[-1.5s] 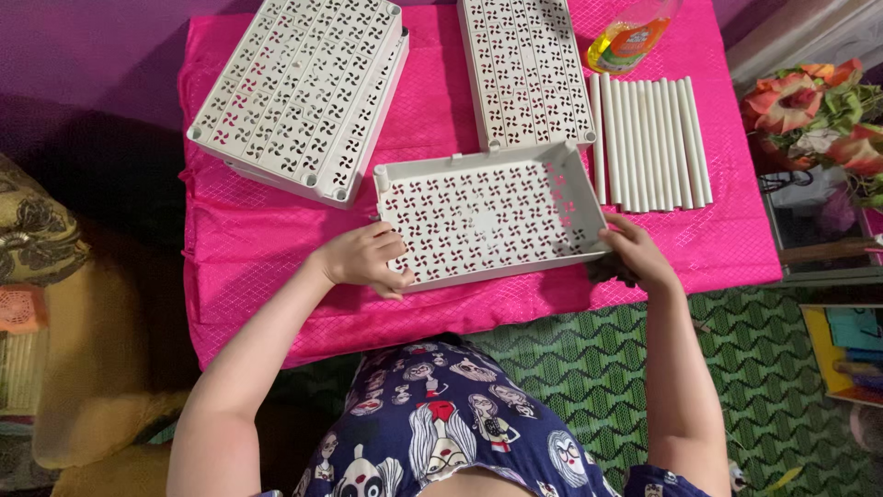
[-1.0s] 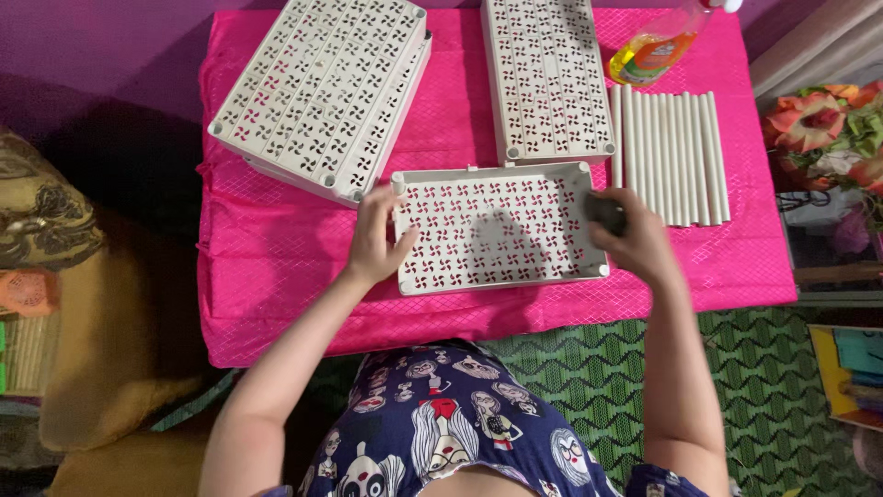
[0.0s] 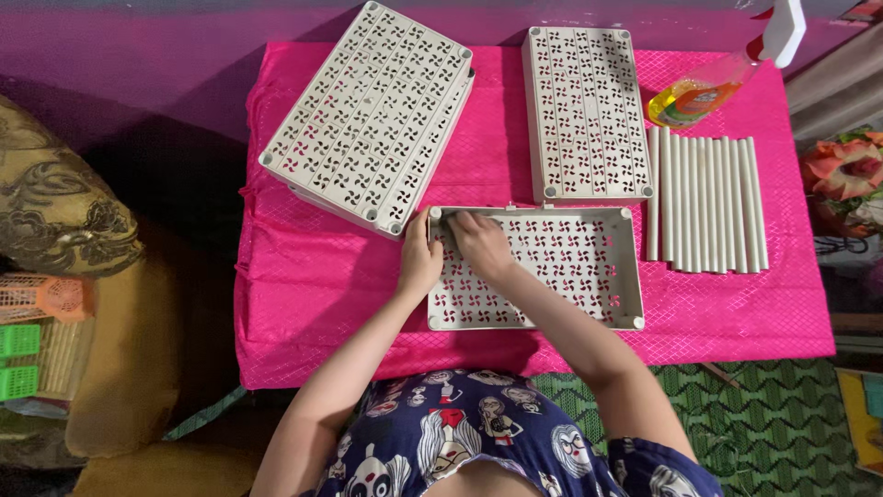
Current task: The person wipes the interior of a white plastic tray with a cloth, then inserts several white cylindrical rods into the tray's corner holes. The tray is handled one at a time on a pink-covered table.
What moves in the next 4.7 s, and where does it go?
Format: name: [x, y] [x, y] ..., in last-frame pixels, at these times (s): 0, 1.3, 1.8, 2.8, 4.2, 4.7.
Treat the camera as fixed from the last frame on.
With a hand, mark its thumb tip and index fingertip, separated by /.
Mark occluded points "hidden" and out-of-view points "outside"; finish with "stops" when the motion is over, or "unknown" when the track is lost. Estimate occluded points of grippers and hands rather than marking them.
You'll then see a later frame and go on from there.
dark green cloth: [448, 228] [443, 221] [440, 218] [457, 225] [562, 220] [576, 225]
right hand: [466, 233]/[458, 217] [468, 236]/[446, 207] [467, 229]/[446, 204] [476, 237]/[462, 218] [566, 235]/[561, 227] [582, 220]/[583, 212]

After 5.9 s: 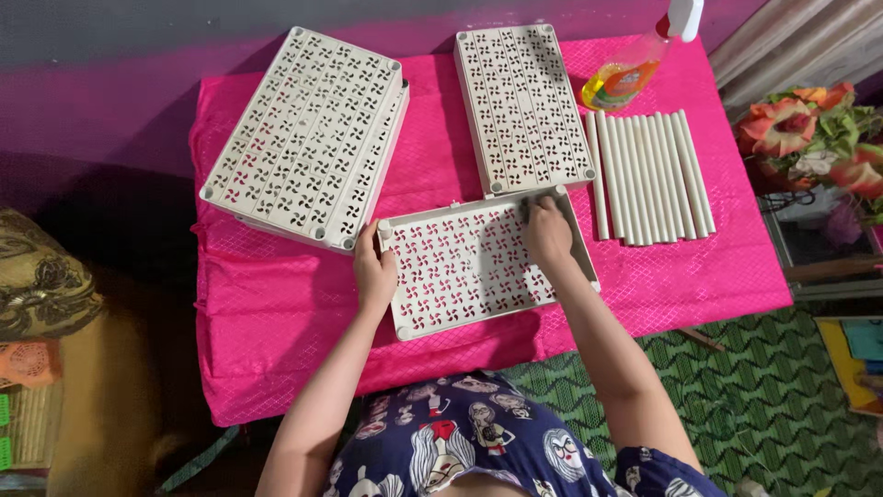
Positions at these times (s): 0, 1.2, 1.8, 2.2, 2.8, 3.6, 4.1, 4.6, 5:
dark green cloth: [533, 207] [454, 223] [493, 215] [427, 230] [393, 246] [392, 253] [391, 258] [389, 242] [391, 250]
left hand: [386, 251]/[375, 223] [386, 253]/[373, 223] [384, 251]/[370, 222] [386, 239]/[372, 222] [370, 237]/[374, 221] [372, 234]/[373, 218] [372, 238]/[370, 219] stops
right hand: [529, 224]/[530, 220] [462, 235]/[455, 220] [503, 234]/[499, 221] [437, 239]/[428, 228] [405, 261]/[391, 240] [403, 260]/[388, 241] [401, 263]/[388, 241] [400, 255]/[392, 233] [402, 260]/[387, 232]

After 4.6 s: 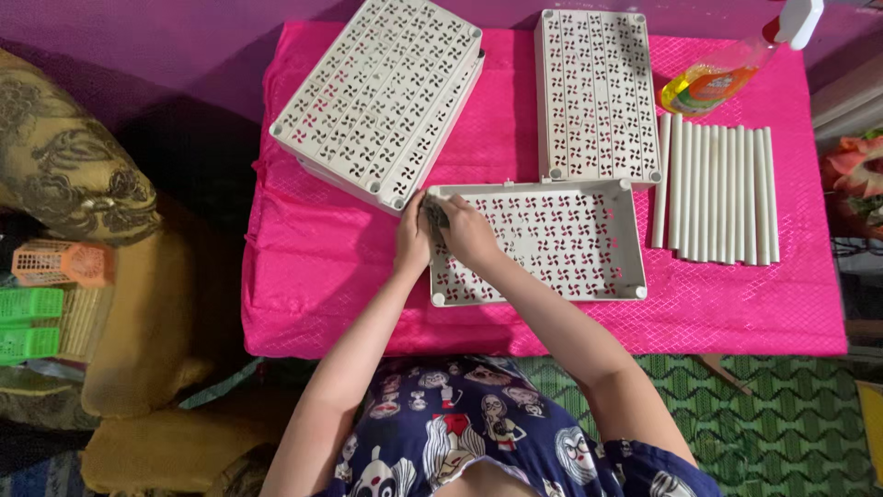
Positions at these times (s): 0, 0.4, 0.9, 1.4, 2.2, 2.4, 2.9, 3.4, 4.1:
dark green cloth: [436, 214] [437, 223] [451, 282] [473, 229] [507, 201] [588, 200] [507, 215] [549, 205] [549, 205]
left hand: [421, 210]/[421, 194] [422, 212]/[421, 194] [434, 207]/[423, 188] [437, 211]/[423, 191] [436, 213]/[426, 191] [436, 214]/[426, 191] [438, 215]/[424, 192] [507, 197]/[500, 171] [499, 182]/[498, 185]
right hand: [444, 230]/[441, 206] [446, 235]/[436, 204] [462, 290]/[443, 276] [477, 246]/[466, 222] [514, 213]/[508, 199] [588, 213]/[586, 204] [507, 223]/[509, 214] [550, 215]/[545, 170] [554, 217]/[543, 177]

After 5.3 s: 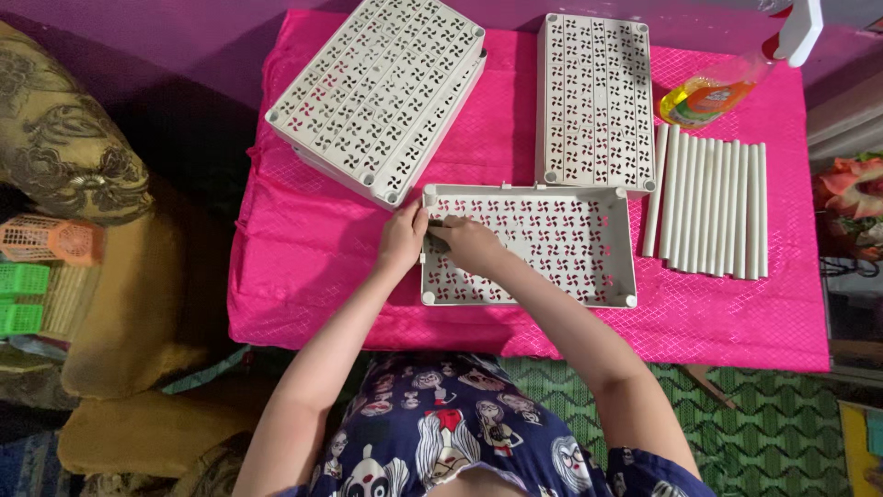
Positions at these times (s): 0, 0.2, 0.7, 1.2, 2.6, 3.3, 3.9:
dark green cloth: [437, 231] [438, 225] [442, 230] [449, 222] [447, 225] [431, 211] [440, 240]
right hand: [450, 256]/[436, 234] [443, 236]/[437, 213] [450, 243]/[439, 224] [455, 240]/[451, 210] [443, 218]/[444, 218] [443, 225]/[436, 205] [453, 249]/[435, 235]

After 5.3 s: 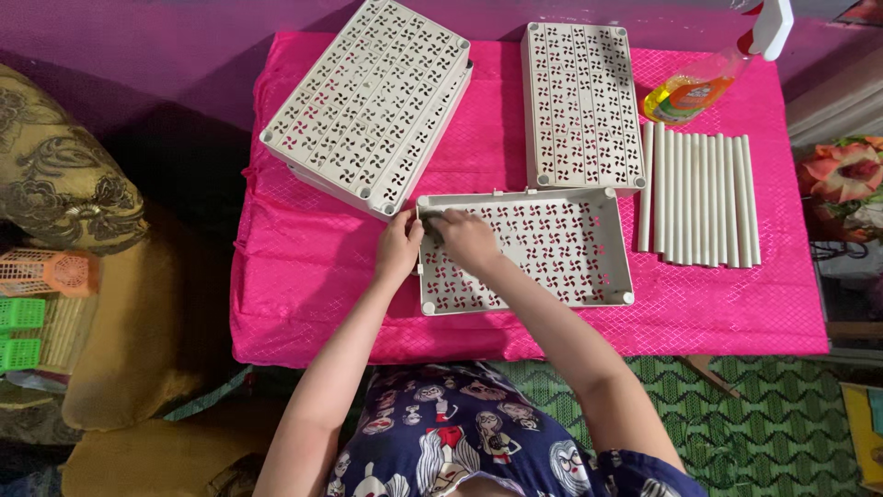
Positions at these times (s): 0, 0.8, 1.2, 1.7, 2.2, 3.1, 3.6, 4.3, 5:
white perforated plastic tray: [523, 253] [523, 252] [525, 250] [532, 246] [536, 219] [539, 215] [539, 218] [540, 215] [538, 210]
dark green cloth: [432, 225] [521, 205] [519, 212] [487, 212] [437, 264] [441, 256] [459, 251] [464, 249] [439, 257]
left hand: [419, 221]/[413, 210] [421, 222]/[416, 213] [424, 214]/[412, 206] [433, 198]/[409, 183] [424, 189]/[416, 160] [429, 203]/[418, 167] [429, 208]/[418, 172] stops
right hand: [447, 233]/[435, 217] [532, 220]/[523, 199] [531, 233]/[521, 205] [493, 232]/[486, 205] [454, 270]/[435, 257] [450, 262]/[436, 242] [463, 265]/[452, 250] [473, 259]/[468, 253] [448, 260]/[439, 251]

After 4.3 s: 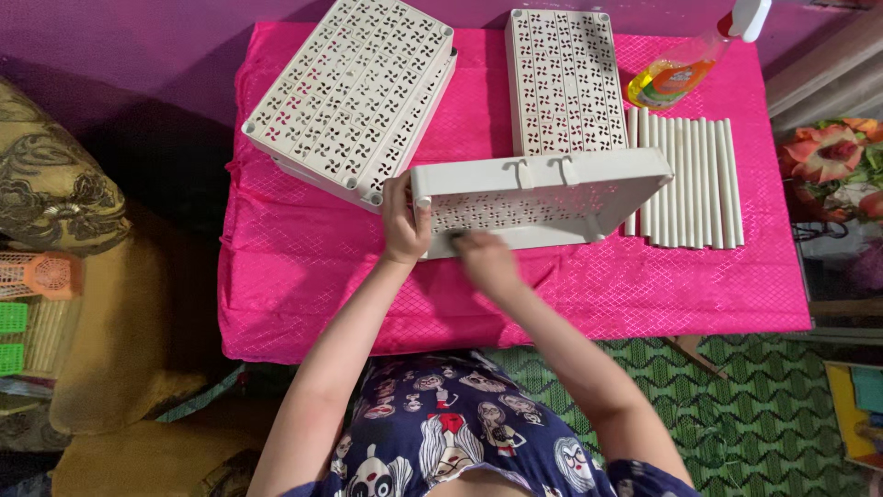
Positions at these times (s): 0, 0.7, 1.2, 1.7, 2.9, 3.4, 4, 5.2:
white perforated plastic tray: [531, 204] [529, 199] [519, 196] [519, 201] [473, 184] [460, 152] [507, 156] [515, 159]
dark green cloth: [457, 242] [432, 250] [551, 219] [570, 218] [575, 221] [559, 193] [535, 217] [492, 228]
left hand: [428, 201]/[413, 171] [426, 201]/[409, 169] [420, 196]/[407, 167] [417, 197]/[399, 166] [381, 139]/[359, 108] [496, 69]/outside [459, 143]/[422, 90] [473, 196]/[427, 125]
right hand: [466, 252]/[460, 245] [441, 253]/[432, 244] [543, 231]/[536, 224] [565, 225]/[558, 221] [577, 221]/[575, 208] [556, 200]/[541, 181] [538, 214]/[532, 199] [502, 244]/[489, 231]

